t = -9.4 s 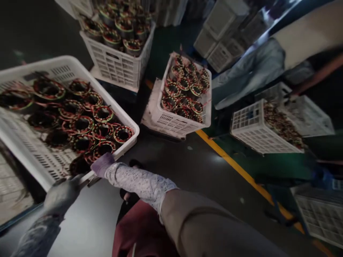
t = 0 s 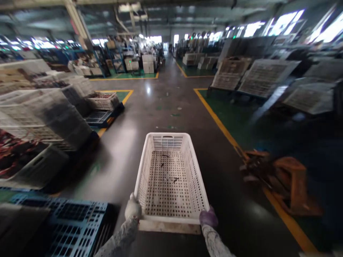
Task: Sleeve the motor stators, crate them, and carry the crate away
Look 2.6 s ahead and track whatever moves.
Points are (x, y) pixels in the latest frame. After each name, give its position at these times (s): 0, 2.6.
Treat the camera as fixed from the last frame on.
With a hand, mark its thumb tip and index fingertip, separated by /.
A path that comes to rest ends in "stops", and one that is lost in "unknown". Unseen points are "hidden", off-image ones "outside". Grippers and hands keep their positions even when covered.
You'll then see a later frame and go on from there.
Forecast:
empty white plastic crate: (168, 178) (174, 74)
trolley with pale board top: (168, 208) (172, 76)
left hand: (136, 202)/(134, 194) (166, 74)/(165, 74)
right hand: (205, 210)/(208, 207) (178, 77)/(179, 78)

